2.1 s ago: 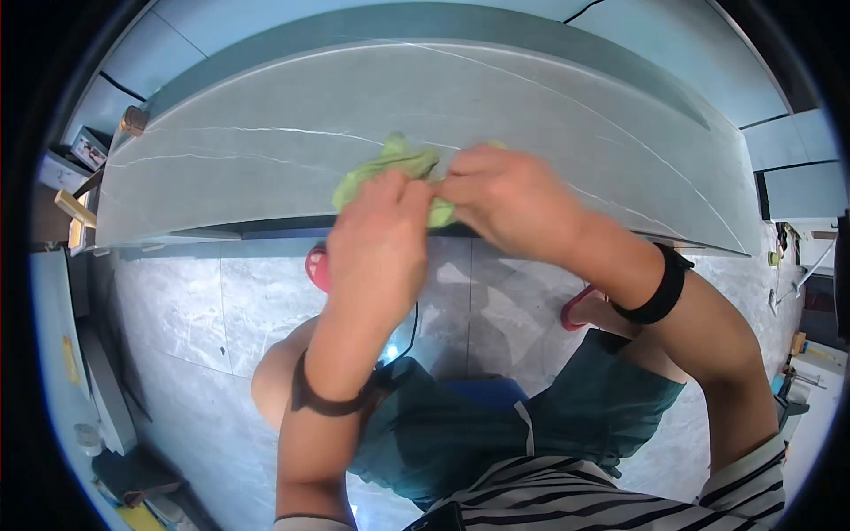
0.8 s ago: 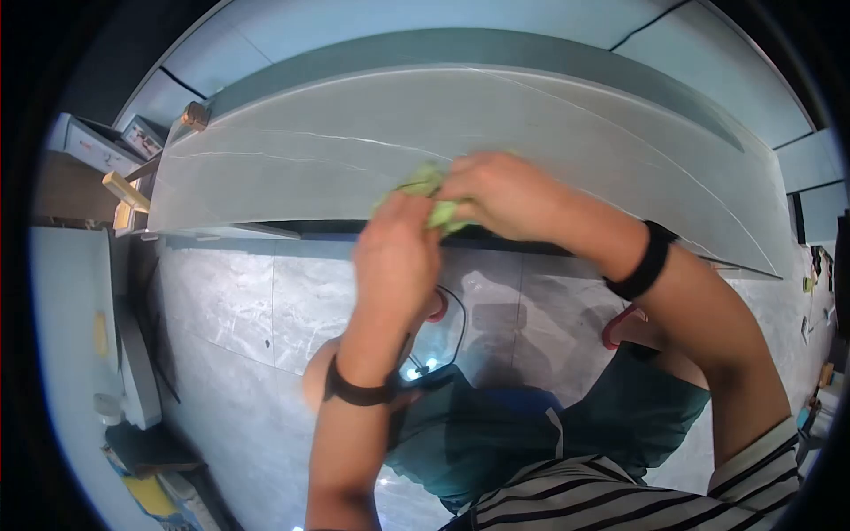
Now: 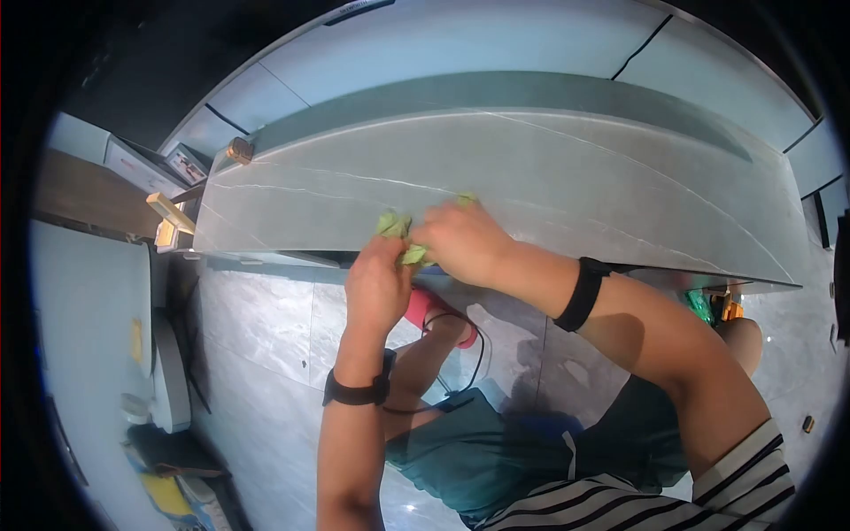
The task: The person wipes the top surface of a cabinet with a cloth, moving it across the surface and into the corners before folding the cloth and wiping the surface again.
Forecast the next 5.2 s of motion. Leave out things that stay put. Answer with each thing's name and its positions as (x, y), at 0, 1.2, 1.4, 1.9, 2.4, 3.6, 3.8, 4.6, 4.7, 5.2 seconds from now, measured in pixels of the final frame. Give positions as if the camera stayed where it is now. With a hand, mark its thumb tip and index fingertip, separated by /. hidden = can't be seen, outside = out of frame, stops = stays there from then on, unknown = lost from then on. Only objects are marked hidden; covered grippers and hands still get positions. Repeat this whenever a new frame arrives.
green cleaning cloth: (409, 236) (429, 235) (541, 242) (561, 232) (519, 239) (702, 309) (719, 330) (739, 146) (701, 142) (596, 244)
left hand: (403, 266)/(405, 249) (431, 251)/(423, 239) (540, 259)/(533, 249) (550, 222)/(549, 201) (504, 275)/(506, 251) (675, 287)/(664, 197) (713, 265)/(700, 237) (578, 25)/(537, 25) (547, 101)/(526, 104) (469, 296)/(470, 296)
right hand: (430, 255)/(428, 247) (451, 245)/(446, 234) (557, 259)/(551, 245) (583, 227)/(581, 211) (553, 266)/(546, 254) (725, 250)/(693, 224) (762, 254)/(722, 219) (804, 120)/(773, 90) (785, 143)/(755, 122) (671, 284)/(650, 273)

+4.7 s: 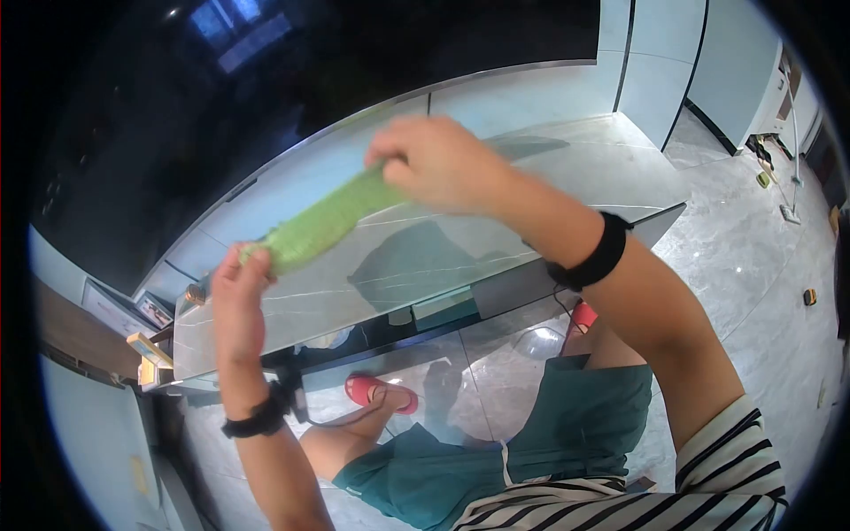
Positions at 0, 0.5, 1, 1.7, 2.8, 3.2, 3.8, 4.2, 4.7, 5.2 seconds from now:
green cleaning cloth: (325, 222) (392, 286) (376, 269) (383, 272) (361, 203) (359, 196) (380, 245) (371, 218) (364, 198) (394, 261)
left hand: (262, 251)/(265, 251) (330, 343)/(335, 345) (350, 298)/(338, 277) (391, 301)/(371, 280) (362, 216)/(353, 203) (355, 212)/(352, 195) unknown
right hand: (391, 167)/(381, 172) (460, 285)/(445, 286) (395, 263)/(390, 244) (393, 290)/(391, 261) (363, 214)/(366, 192) (363, 204)/(364, 185) (388, 262)/(389, 236) (376, 226)/(378, 207) (379, 211)/(382, 210) (405, 280)/(400, 255)

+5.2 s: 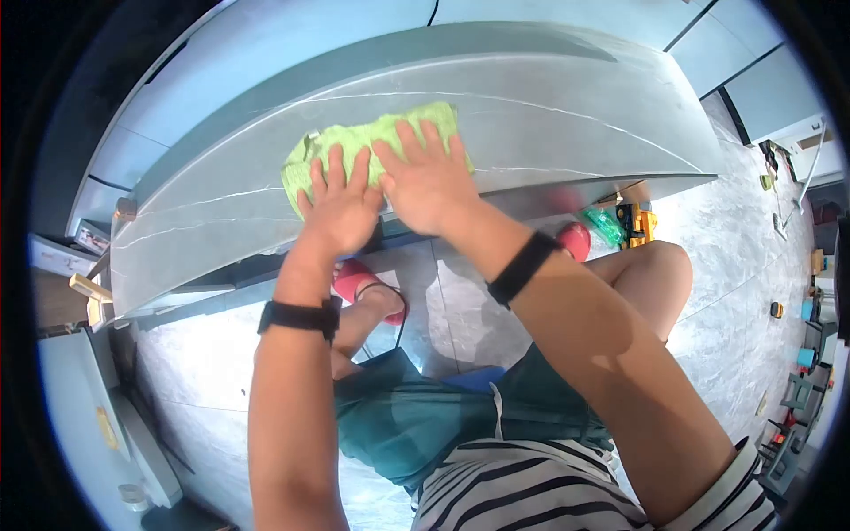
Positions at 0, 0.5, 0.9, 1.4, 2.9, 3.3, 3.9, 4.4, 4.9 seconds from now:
green cleaning cloth: (372, 149) (359, 101) (346, 56) (363, 82) (328, 181) (366, 173) (555, 142) (377, 180) (523, 146)
left hand: (377, 185)/(360, 151) (362, 131)/(351, 103) (335, 74)/(339, 53) (361, 109)/(348, 83) (323, 232)/(309, 190) (372, 220)/(355, 176) (574, 188)/(568, 144) (377, 217)/(350, 185) (537, 185)/(510, 149)
right hand: (386, 179)/(382, 142) (364, 118)/(369, 87) (364, 70)/(365, 75) (367, 99)/(372, 69) (327, 230)/(322, 181) (377, 217)/(371, 169) (577, 178)/(579, 138) (387, 219)/(373, 180) (536, 184)/(541, 141)

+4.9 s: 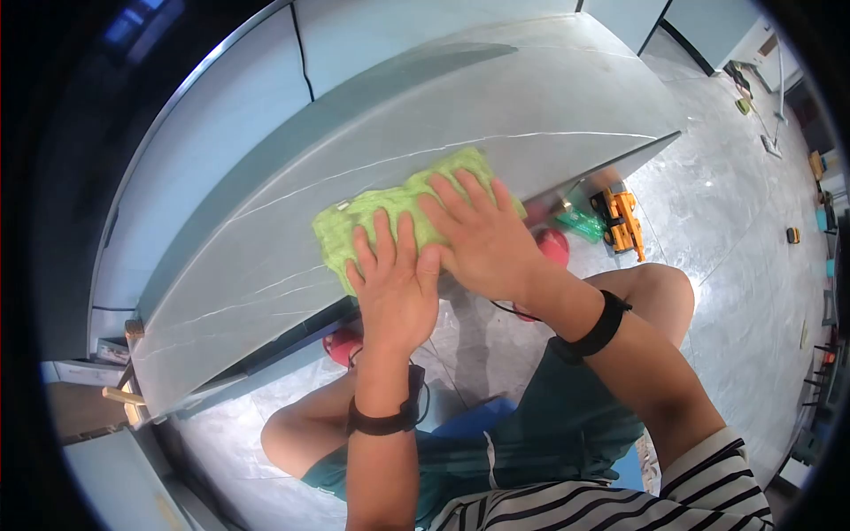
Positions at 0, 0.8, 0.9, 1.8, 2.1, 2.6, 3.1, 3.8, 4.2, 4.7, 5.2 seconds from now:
green cleaning cloth: (409, 212) (324, 116) (319, 114) (362, 220) (347, 177) (321, 109) (341, 182) (333, 156) (318, 113) (361, 148) (425, 205)
left hand: (432, 251)/(402, 218) (319, 134)/(313, 117) (317, 132)/(311, 115) (374, 259)/(352, 223) unknown
right hand: (434, 248)/(429, 198) (321, 128)/(332, 98) (320, 124)/(330, 96) (377, 248)/(380, 197) (356, 195)/(360, 152) (323, 118)/(333, 92) (358, 209)/(364, 163) (342, 176)/(343, 133) (319, 121)/(329, 95) unknown

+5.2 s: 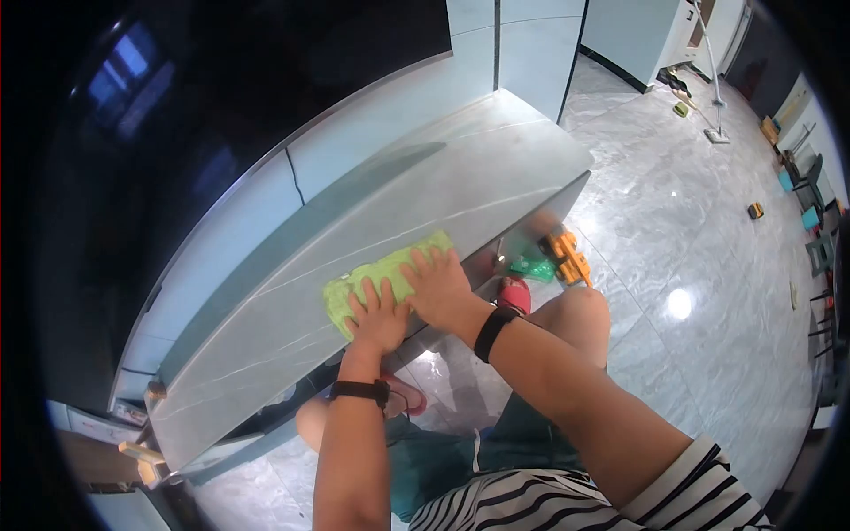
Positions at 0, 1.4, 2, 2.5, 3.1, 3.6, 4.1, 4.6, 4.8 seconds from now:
green cleaning cloth: (389, 277) (368, 200) (359, 190) (358, 179) (408, 145) (421, 172) (452, 222) (440, 169) (433, 147)
left hand: (408, 303)/(384, 282) (381, 226)/(362, 208) (368, 207)/(353, 191) (364, 202)/(346, 184) (428, 150)/(404, 140) (442, 191)/(421, 170) (481, 247)/(458, 222) (455, 184)/(436, 166) (443, 158)/(426, 146)
right hand: (410, 299)/(407, 262) (379, 215)/(381, 187) (364, 198)/(361, 172) (358, 192)/(360, 166) (434, 156)/(420, 134) (441, 182)/(435, 159) (475, 238)/(472, 208) (449, 176)/(455, 151) (438, 152)/(445, 130)

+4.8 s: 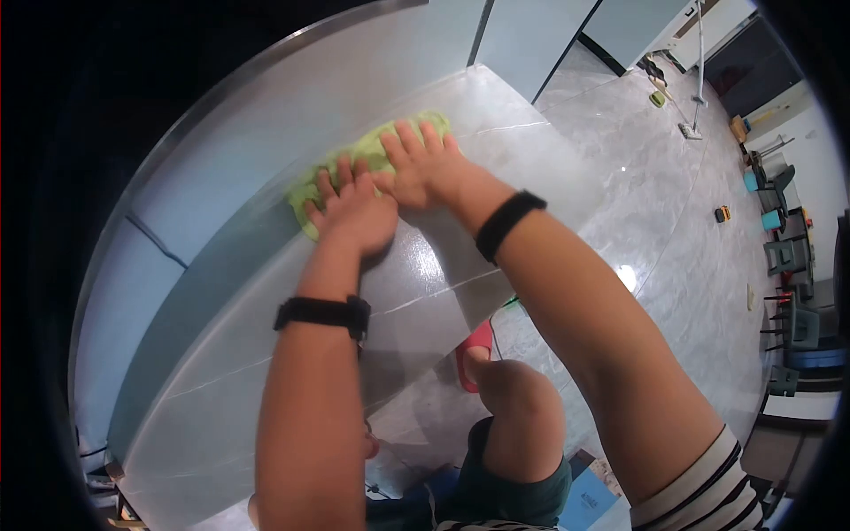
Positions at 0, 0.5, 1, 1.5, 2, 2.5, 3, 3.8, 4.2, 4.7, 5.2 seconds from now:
green cleaning cloth: (368, 166) (372, 162) (402, 286) (391, 340) (395, 333) (399, 326) (396, 335) (408, 338) (412, 330) (421, 322) (378, 219)
left hand: (385, 191)/(357, 162) (386, 189)/(356, 162) (439, 342)/(398, 293) (421, 421)/(387, 368) outside outside (394, 507)/(402, 503) outside (421, 357)/(380, 325) (442, 338)/(396, 308) (396, 230)/(356, 202)
right hand: (376, 178)/(389, 133) (381, 174)/(394, 133) (418, 299)/(432, 237) (415, 346)/(426, 278) unknown

